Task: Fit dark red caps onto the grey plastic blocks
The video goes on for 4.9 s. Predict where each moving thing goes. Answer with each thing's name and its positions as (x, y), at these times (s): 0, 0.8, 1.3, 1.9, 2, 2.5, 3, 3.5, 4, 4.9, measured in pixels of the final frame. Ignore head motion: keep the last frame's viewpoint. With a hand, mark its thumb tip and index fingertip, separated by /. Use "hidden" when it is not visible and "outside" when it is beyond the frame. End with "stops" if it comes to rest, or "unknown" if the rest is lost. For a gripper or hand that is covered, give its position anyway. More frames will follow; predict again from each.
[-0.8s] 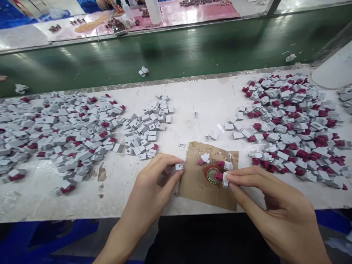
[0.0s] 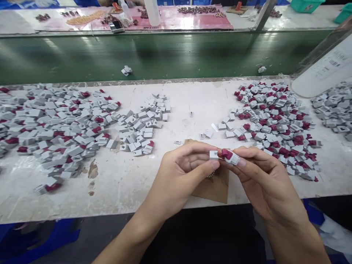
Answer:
grey block with dark red cap: (230, 156) (225, 110) (199, 79) (170, 45) stops
grey block with dark red cap: (262, 70) (262, 70) (235, 64) (214, 109) (209, 134) (221, 172) (216, 172) (246, 145) (245, 145) (254, 136)
small grey plastic block: (213, 155) (212, 119) hidden hidden hidden hidden hidden hidden hidden hidden
small grey plastic block: hidden hidden hidden hidden hidden hidden (160, 125) (216, 149) (216, 150) (225, 147)
left hand: (224, 161)/(221, 152) (221, 122)/(219, 116) unknown
right hand: (236, 158)/(237, 154) (222, 116)/(219, 113) (229, 69)/(230, 66) (214, 123)/(215, 116) (216, 144)/(215, 137) (230, 175)/(226, 173) (222, 177)/(217, 177) (243, 151)/(241, 148) (231, 154)/(231, 151) (235, 151)/(236, 150)

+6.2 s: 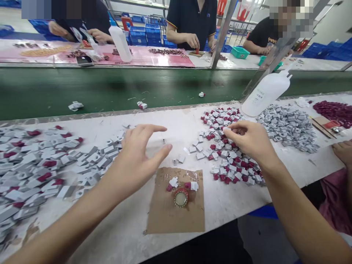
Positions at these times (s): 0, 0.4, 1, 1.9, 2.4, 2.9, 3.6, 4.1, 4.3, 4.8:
grey block with dark red cap: (230, 131) (184, 183) (155, 217) (168, 222) (172, 217) (180, 223) (179, 211) (175, 214) hidden (99, 115)
small grey plastic block: hidden hidden hidden (143, 173) (150, 197) (142, 210) (176, 170) (181, 173) (180, 176) hidden
left hand: (170, 143)/(167, 133) (199, 173)/(200, 168) (184, 182)/(189, 185) (144, 175)/(145, 174) (146, 192)/(149, 192) (141, 212)/(146, 207) (181, 173)/(180, 165) (189, 177)/(187, 170) (188, 182)/(186, 174) (115, 120)/(115, 114)
right hand: (224, 131)/(225, 136) (205, 162)/(201, 164) (192, 189)/(187, 182) (195, 201)/(193, 207) (197, 201)/(196, 205) (201, 200)/(200, 199) (197, 173)/(198, 171) (194, 174)/(196, 170) (189, 179)/(192, 176) (137, 107)/(130, 101)

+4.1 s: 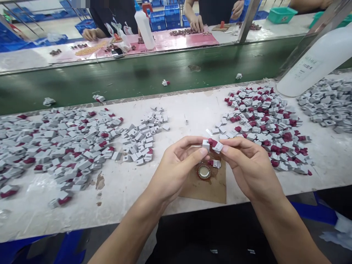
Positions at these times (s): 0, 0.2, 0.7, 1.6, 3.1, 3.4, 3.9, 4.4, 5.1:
grey block with dark red cap: (216, 145) (211, 148) (137, 93) (21, 86) stops
grey block with dark red cap: (166, 83) (166, 83) (166, 83) (184, 109) (208, 170) (212, 173) (206, 177) (208, 168) (195, 161)
small grey plastic block: hidden hidden hidden hidden (197, 163) (185, 161) (168, 166) (186, 163) (193, 161)
left hand: (213, 147)/(211, 143) (213, 152)/(210, 146) (144, 100)/(144, 95) (147, 123)/(153, 119) (209, 163)/(201, 163) (195, 162)/(194, 157) (166, 169)/(173, 163) (191, 166)/(188, 161) (202, 164)/(204, 159)
right hand: (219, 145)/(220, 143) (213, 150)/(216, 148) (161, 88)/(155, 83) (194, 117)/(200, 114) (218, 174)/(213, 167) (220, 175)/(218, 173) (214, 176)/(212, 176) (220, 169)/(217, 168) (203, 162)/(202, 161)

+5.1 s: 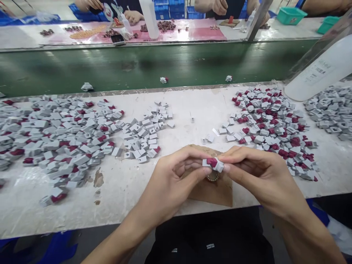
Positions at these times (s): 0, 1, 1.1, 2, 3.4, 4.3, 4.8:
grey block with dark red cap: (216, 164) (112, 80) (120, 77) (60, 73) stops
grey block with dark red cap: (164, 80) (164, 80) (145, 83) hidden (221, 147) (236, 150) (229, 150)
grey block with dark red cap: (229, 78) (229, 78) (229, 78) (214, 78) (226, 107) stops
small grey plastic block: hidden hidden hidden (159, 104) (197, 139) (217, 149) (218, 146)
left hand: (216, 166)/(219, 161) (133, 93)/(133, 89) (128, 88)/(126, 84) (161, 105)/(163, 105) (210, 142)/(205, 138) (228, 153)/(225, 149) (229, 151)/(229, 148)
right hand: (218, 164)/(218, 163) (154, 88)/(144, 82) (142, 85)/(134, 78) (209, 80)/(205, 81) (225, 154)/(225, 149) (239, 152)/(242, 148) (232, 153)/(233, 150)

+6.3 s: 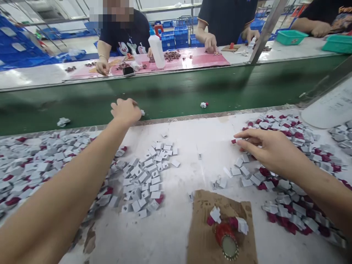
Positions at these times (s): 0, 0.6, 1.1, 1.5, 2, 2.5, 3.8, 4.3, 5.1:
grey block with dark red cap: (142, 112) (120, 119) stops
grey block with dark red cap: (204, 105) (224, 117) (252, 229) hidden hidden hidden hidden (135, 125) (135, 125)
grey block with dark red cap: hidden (304, 110) (304, 110) (304, 110) (304, 110) (304, 110) (242, 100) (249, 204) hidden
small grey plastic block: hidden hidden hidden (180, 165) (222, 203) (248, 216) hidden hidden hidden
small grey plastic block: hidden hidden hidden hidden hidden hidden hidden (182, 158) (203, 208)
left hand: (155, 106)/(148, 107) (218, 123)/(218, 120) (235, 214)/(243, 210) (175, 166)/(180, 165) (229, 212)/(226, 204) (262, 230)/(260, 218) unknown
right hand: (237, 140)/(233, 140) (240, 138)/(240, 131) (245, 208)/(242, 197) outside (273, 259)/(268, 255) (276, 226)/(271, 213) (234, 103)/(234, 105) (248, 181)/(243, 177) (260, 260)/(252, 257)

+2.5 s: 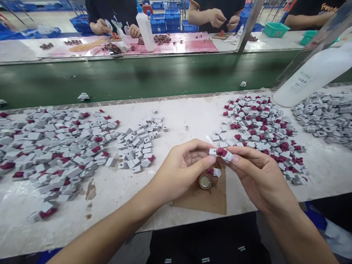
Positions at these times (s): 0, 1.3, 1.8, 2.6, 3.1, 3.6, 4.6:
grey block with dark red cap: (224, 154) hidden (123, 87) stops
grey block with dark red cap: (243, 84) (224, 82) (210, 130) (213, 181) (228, 160) (221, 159) (143, 85)
grey block with dark red cap: hidden (257, 79) (257, 79) (257, 79) (257, 79) (257, 79) (229, 80)
small grey plastic block: hidden hidden (168, 126) (184, 158) (207, 156) (211, 157) hidden
right hand: (229, 154)/(229, 150) (217, 85)/(217, 88) (214, 129)/(214, 132) (221, 183)/(214, 179) (234, 160)/(232, 156) (228, 158)/(225, 153) (221, 80)/(222, 79)

